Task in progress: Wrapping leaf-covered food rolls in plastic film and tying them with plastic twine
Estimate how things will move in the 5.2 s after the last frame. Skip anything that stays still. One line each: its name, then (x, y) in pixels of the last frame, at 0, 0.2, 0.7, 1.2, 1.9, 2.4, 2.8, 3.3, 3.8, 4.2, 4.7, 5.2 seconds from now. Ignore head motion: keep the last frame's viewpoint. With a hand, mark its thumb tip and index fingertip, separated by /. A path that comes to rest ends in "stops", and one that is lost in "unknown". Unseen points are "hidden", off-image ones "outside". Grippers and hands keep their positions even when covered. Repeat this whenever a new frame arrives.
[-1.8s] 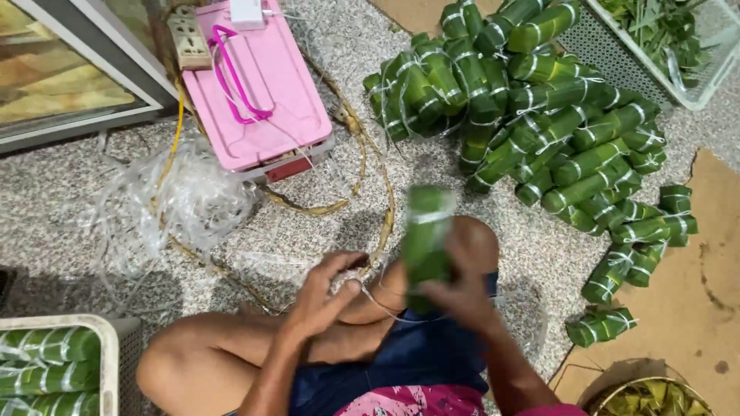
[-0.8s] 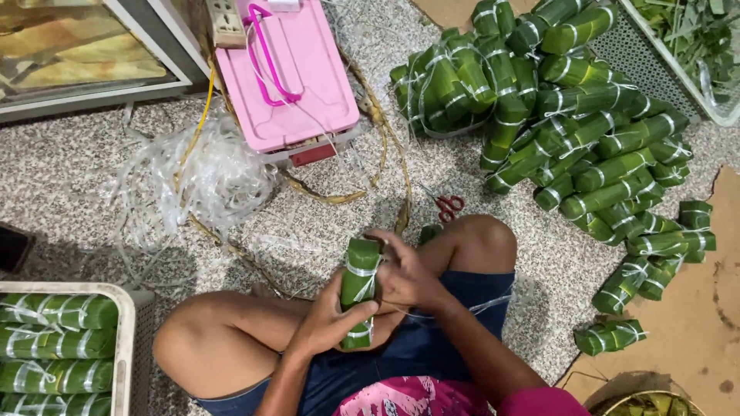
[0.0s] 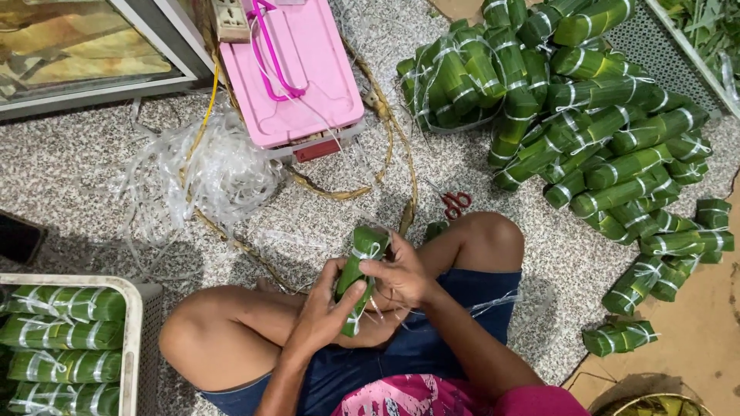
green leaf-wrapped food roll: (360, 278) (359, 278) (284, 266) (268, 285) (337, 280) (335, 280) (350, 314) (327, 298) (343, 247) (335, 252) (338, 237) (342, 236)
strand of clear plastic twine: (410, 326) (411, 326) (405, 307) (401, 317) (394, 284) (389, 308) (366, 324) (386, 320) (383, 316) stops
left hand: (360, 287)/(353, 265) (361, 286)/(358, 268) (270, 270)/(286, 249) (235, 301)/(241, 273) (335, 284)/(332, 250) (336, 282)/(329, 255) (373, 319)/(372, 317) (314, 302)/(330, 286) (348, 266)/(328, 237) (305, 227)/(316, 228) (308, 207)/(319, 218) (313, 212)/(324, 219)
right hand: (365, 270)/(360, 232) (361, 273)/(363, 233) (408, 235)/(403, 224) (393, 241)/(381, 244) (412, 294)/(417, 306) (415, 331)/(410, 324) (359, 309)/(368, 301) (359, 278)/(349, 270) (340, 259)/(345, 256) (336, 260)/(340, 244) (331, 256)/(353, 248) (343, 241)/(360, 247)

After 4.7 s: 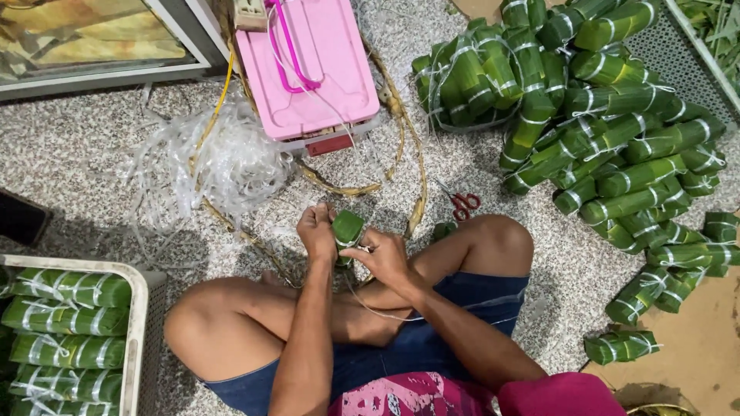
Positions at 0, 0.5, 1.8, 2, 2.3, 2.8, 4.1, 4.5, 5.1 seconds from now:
green leaf-wrapped food roll: (347, 235) (351, 235) (362, 260) (366, 254) (365, 249) stops
left hand: (318, 203)/(329, 215) (323, 208)/(334, 216) (364, 235)/(365, 236) (362, 236)/(365, 237) (364, 236)/(364, 239) (362, 242)/(358, 241) (350, 232)/(345, 235) (349, 231)/(345, 233) (359, 233)/(357, 231)
right hand: (339, 254)/(361, 247) (352, 239)/(368, 246) (365, 223)/(358, 220) (376, 242)/(353, 228) (369, 238)/(368, 238) (370, 243)/(369, 243) (362, 234)/(358, 240) (364, 232)/(368, 245) (363, 237)/(367, 246)

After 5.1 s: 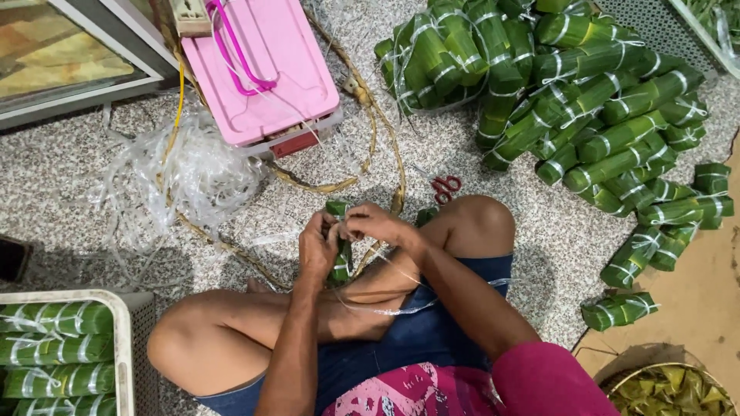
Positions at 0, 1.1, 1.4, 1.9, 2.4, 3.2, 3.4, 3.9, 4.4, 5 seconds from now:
red-handled scissors: (441, 185) (441, 185) (441, 185) (441, 185) (441, 185) (441, 185) (441, 185) (441, 185) (433, 177) (435, 168)
strand of clear plastic twine: (384, 311) (386, 307) (386, 309) (385, 310) (385, 312) (389, 309) (389, 309) (392, 311) (399, 306) (396, 304)
left hand: (340, 223)/(337, 222) (335, 224)/(334, 227) (336, 225)/(334, 228) (330, 223)/(326, 220) (337, 230)/(340, 227) (341, 229)/(340, 233) (346, 238)/(340, 235) (339, 236)/(336, 241) (352, 228)/(350, 216) (337, 214)/(335, 212)
right hand: (343, 227)/(348, 235) (373, 221)/(371, 222) (342, 228)/(337, 218) (337, 221)/(338, 223) (346, 228)/(349, 225) (348, 224)/(342, 227) (349, 226)/(343, 229) (354, 222)/(360, 222) (446, 177)/(454, 181) (448, 178)/(454, 177)

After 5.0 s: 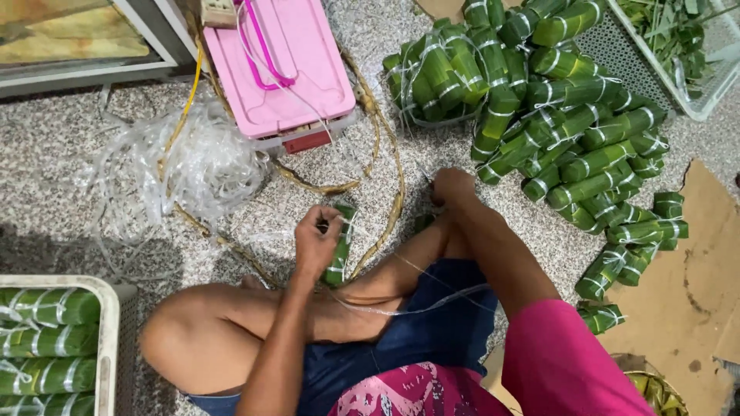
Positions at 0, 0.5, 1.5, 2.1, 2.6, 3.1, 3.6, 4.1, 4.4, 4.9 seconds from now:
red-handled scissors: (431, 183) (407, 206) (436, 185) (435, 195) stops
strand of clear plastic twine: (387, 312) (386, 316) (402, 308) (448, 311) (430, 306) (419, 305) (411, 304) (392, 269) (374, 274) (415, 238)
left hand: (340, 219)/(338, 217) (341, 215)/(341, 209) (343, 224)/(342, 219) (337, 231)/(341, 224) (330, 224)/(331, 216) (337, 217)/(328, 202) (372, 314)/(362, 323) (319, 294)/(317, 299) (358, 277)/(354, 281) (355, 229)/(325, 219)
right hand: (440, 194)/(446, 193) (409, 224)/(417, 205) (440, 194)/(445, 187) (373, 198)/(368, 194) (368, 234)/(361, 237) (409, 221)/(401, 223) (461, 192)/(484, 167) (466, 260)/(461, 261) (380, 296)/(384, 239) (413, 211)/(395, 226)

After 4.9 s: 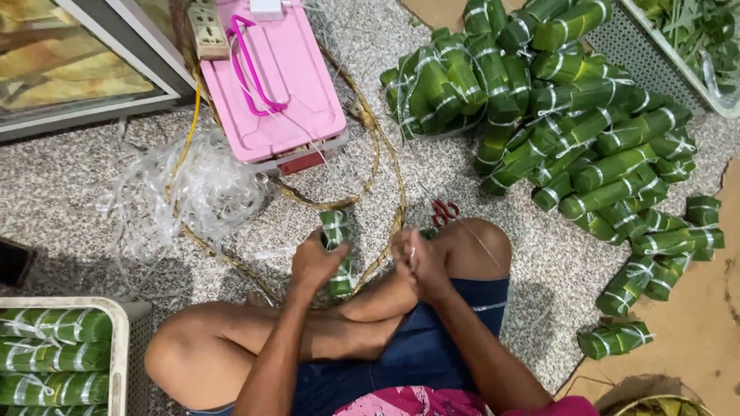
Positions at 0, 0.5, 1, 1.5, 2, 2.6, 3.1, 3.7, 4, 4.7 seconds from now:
green leaf-wrapped food roll: (336, 252) (346, 247) (347, 270) (356, 309) (359, 317) (369, 322) (339, 296) (384, 325) (347, 292) (344, 256)
strand of clear plastic twine: (416, 254) (446, 314) (459, 308) (469, 305) (465, 307) (463, 307) (372, 306) (365, 315) (410, 331) (471, 308)
left hand: (356, 247)/(329, 237) (322, 250)/(314, 242) (340, 286)/(339, 285) (337, 340)/(339, 283) (357, 347)/(355, 302) (365, 351)/(356, 303) (345, 319)/(329, 286) (374, 359)/(363, 319) (346, 313)/(339, 285) (323, 239)/(327, 240)
right hand: (414, 226)/(397, 241) (346, 292)/(365, 242) (378, 278)/(372, 262) (373, 326)/(358, 303) (381, 281)/(372, 279) (395, 315)/(384, 311) (390, 323)/(390, 318) (363, 302)/(364, 298) (374, 292)/(366, 281) (353, 265)/(350, 251)

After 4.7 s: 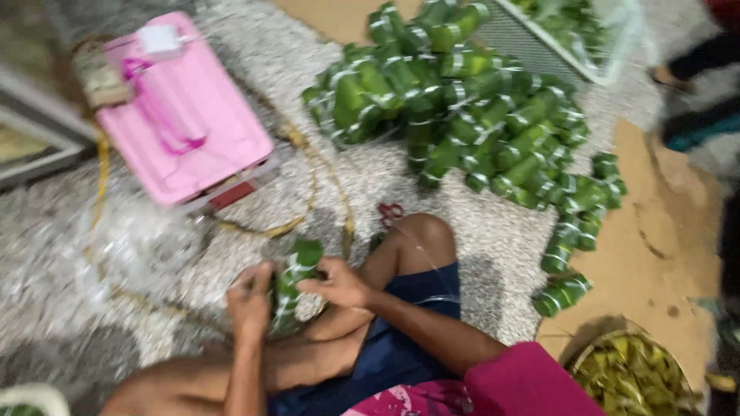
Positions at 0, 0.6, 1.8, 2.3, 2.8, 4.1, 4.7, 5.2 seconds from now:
green leaf-wrapped food roll: (294, 281) (277, 284) (292, 280) (303, 284) stops
strand of clear plastic twine: (422, 300) (414, 307) (335, 280) (337, 272) (313, 281) hidden hidden (402, 295)
left hand: (267, 268)/(272, 269) (261, 252)/(264, 263) (290, 263)/(288, 265) (306, 268)/(303, 263) (298, 274)/(298, 268) unknown
right hand: (303, 287)/(297, 274) (284, 296)/(298, 283) (295, 265)/(314, 273) (299, 256)/(306, 264) (311, 271)/(312, 266) unknown

